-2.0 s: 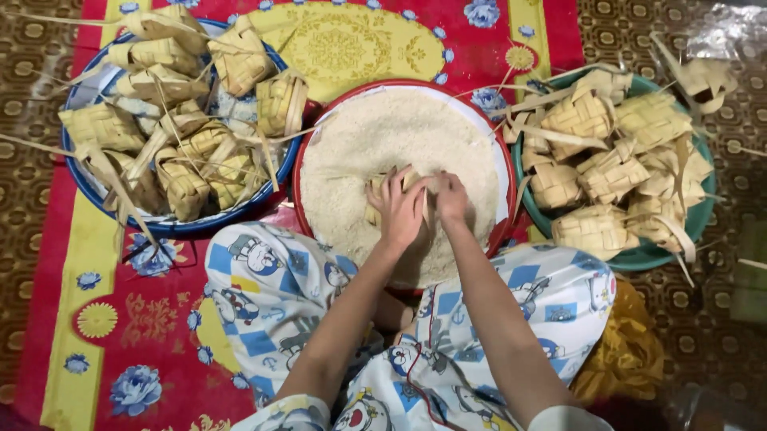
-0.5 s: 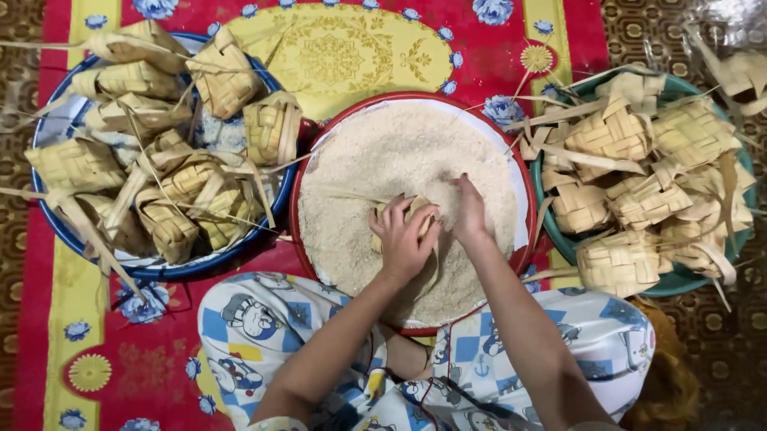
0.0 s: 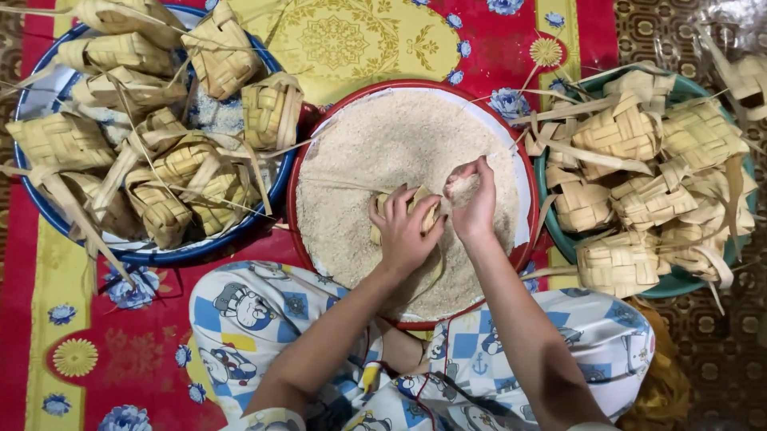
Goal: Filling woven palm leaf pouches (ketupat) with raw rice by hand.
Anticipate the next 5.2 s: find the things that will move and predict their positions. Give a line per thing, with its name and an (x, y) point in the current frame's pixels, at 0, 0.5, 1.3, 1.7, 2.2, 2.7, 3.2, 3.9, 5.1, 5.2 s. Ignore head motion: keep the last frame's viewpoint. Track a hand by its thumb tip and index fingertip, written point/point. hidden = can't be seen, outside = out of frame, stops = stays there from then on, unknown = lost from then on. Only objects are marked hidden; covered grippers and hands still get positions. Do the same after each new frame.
right hand: (483, 157)/(465, 181) (450, 179)/(441, 174) (483, 158)/(460, 182) (467, 170)/(463, 163) (496, 162)/(485, 176) (455, 163)/(444, 182) (475, 178)/(459, 182) (453, 171)/(440, 183) (449, 169)/(438, 183) (445, 168)/(436, 183)

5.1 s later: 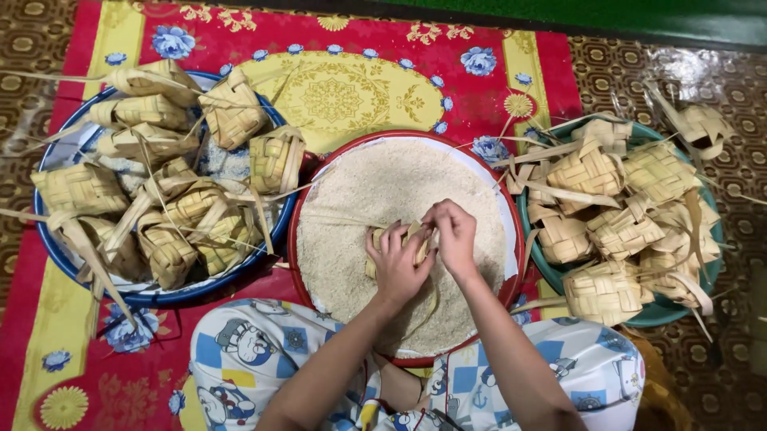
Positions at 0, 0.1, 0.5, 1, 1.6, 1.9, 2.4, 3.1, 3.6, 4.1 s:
right hand: (438, 205)/(428, 219) (434, 205)/(426, 218) (455, 210)/(452, 208) (451, 198)/(441, 212) (440, 209)/(445, 214) (442, 208)/(436, 212) (437, 201)/(426, 217) (445, 206)/(435, 213) (422, 210)/(419, 224) (428, 215)/(429, 210)

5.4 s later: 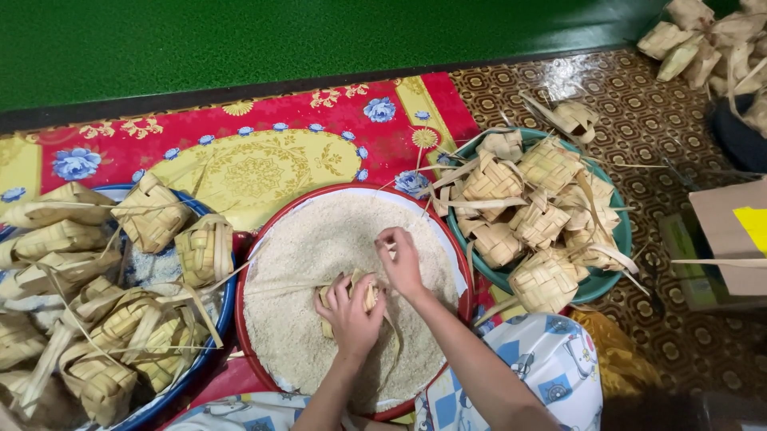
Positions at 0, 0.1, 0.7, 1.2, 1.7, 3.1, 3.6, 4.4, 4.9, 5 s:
right hand: (380, 245)/(378, 243) (380, 251)/(386, 244) (379, 237)/(375, 254) (377, 246)/(374, 251) (393, 243)/(386, 256) (388, 246)/(383, 260) (369, 257)/(368, 275) (394, 248)/(389, 255) (378, 246)/(375, 270) (382, 245)/(376, 265)

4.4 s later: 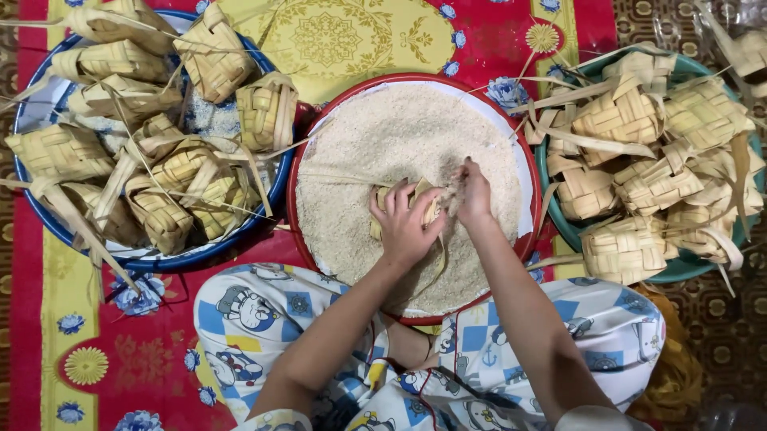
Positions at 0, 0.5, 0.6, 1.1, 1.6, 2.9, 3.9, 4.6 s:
right hand: (466, 163)/(458, 169) (456, 156)/(444, 183) (460, 156)/(446, 178) (457, 165)/(446, 179) (456, 159)/(446, 180) (474, 143)/(465, 170) (490, 140)/(474, 165) (489, 145)/(469, 155)

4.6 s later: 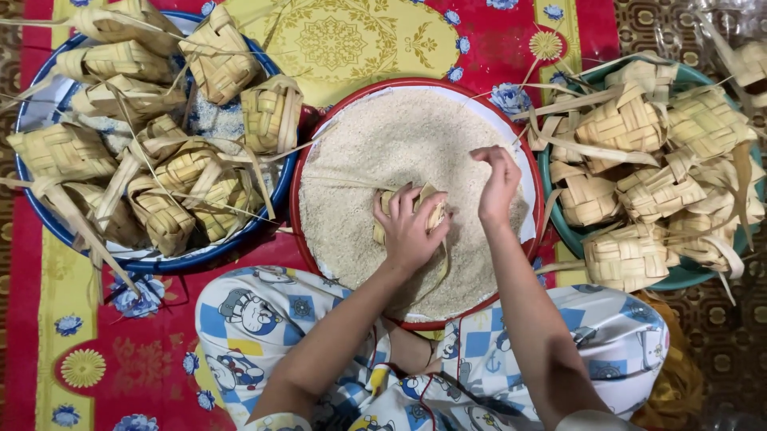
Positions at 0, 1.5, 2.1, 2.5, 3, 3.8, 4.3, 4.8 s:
right hand: (494, 151)/(474, 161) (452, 167)/(448, 175) (449, 157)/(443, 180) (439, 174)/(446, 192) (476, 148)/(466, 177) (474, 155)/(447, 171) (486, 144)/(472, 183) (490, 151)/(468, 159)

